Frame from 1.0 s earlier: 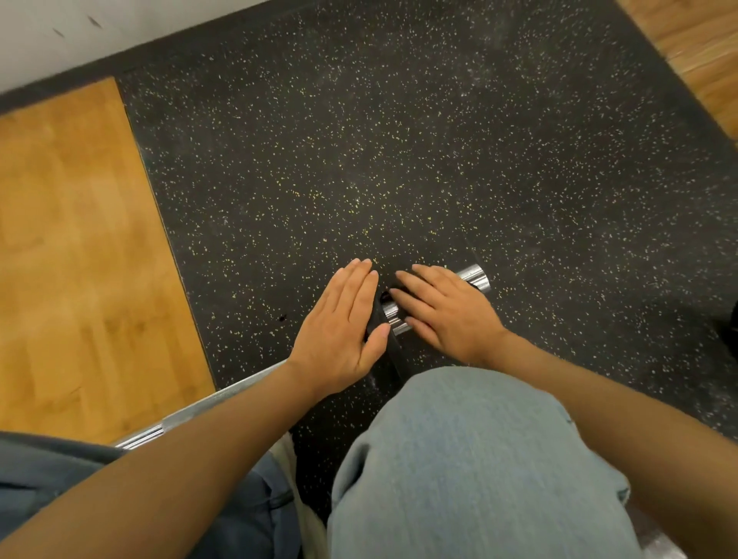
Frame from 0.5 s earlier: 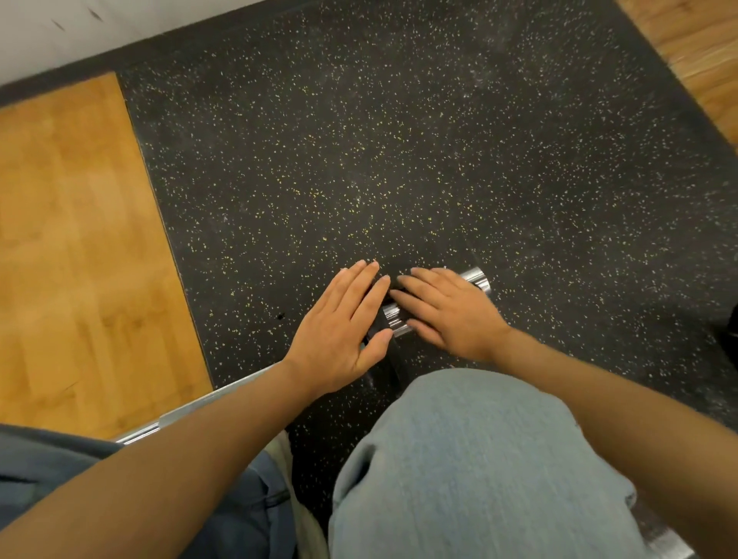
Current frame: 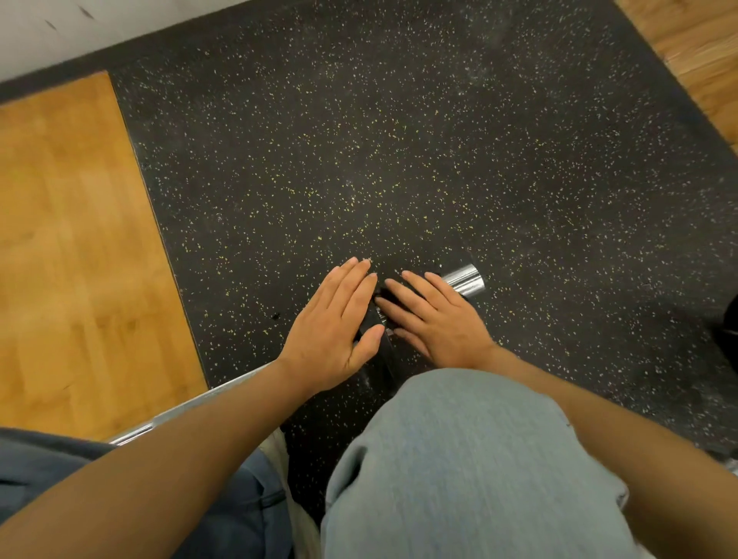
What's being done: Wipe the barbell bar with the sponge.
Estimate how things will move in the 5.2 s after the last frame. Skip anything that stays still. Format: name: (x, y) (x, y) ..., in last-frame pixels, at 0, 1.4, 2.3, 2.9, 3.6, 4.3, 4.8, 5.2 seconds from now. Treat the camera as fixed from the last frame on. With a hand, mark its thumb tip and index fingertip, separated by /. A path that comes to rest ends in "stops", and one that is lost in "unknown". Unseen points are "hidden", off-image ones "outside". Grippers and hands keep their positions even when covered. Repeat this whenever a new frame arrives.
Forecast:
black sponge: (415, 310) (441, 288) outside hidden hidden hidden hidden hidden
left hand: (382, 313)/(367, 274) (373, 305)/(358, 267) outside unknown
right hand: (396, 321)/(382, 289) (414, 299)/(401, 268) outside unknown

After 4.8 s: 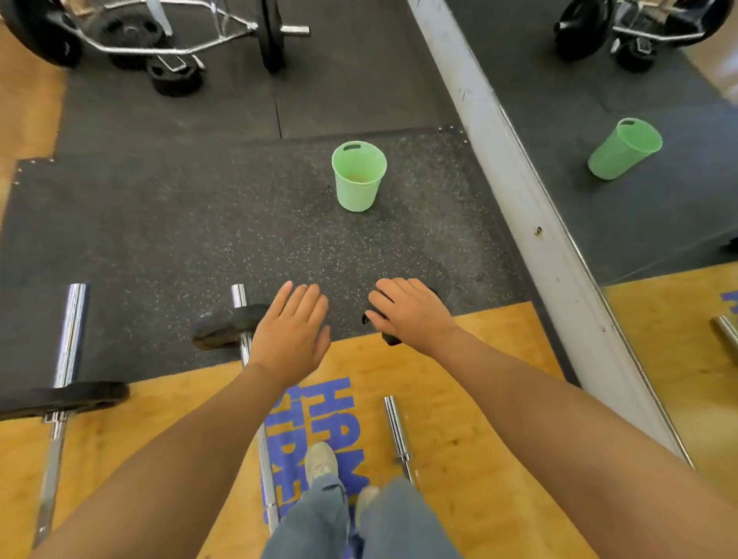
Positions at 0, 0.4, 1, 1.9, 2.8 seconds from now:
black sponge: (401, 316) (379, 219) (383, 127) (371, 162) (367, 186)
left hand: (324, 322)/(312, 300) (321, 232)/(310, 222) (335, 146)/(328, 131) (347, 162)/(340, 160) (348, 180)/(341, 179)
right hand: (369, 304)/(380, 296) (353, 212)/(359, 206) (364, 123)/(369, 125) (359, 162)/(362, 161) (354, 186)/(357, 182)

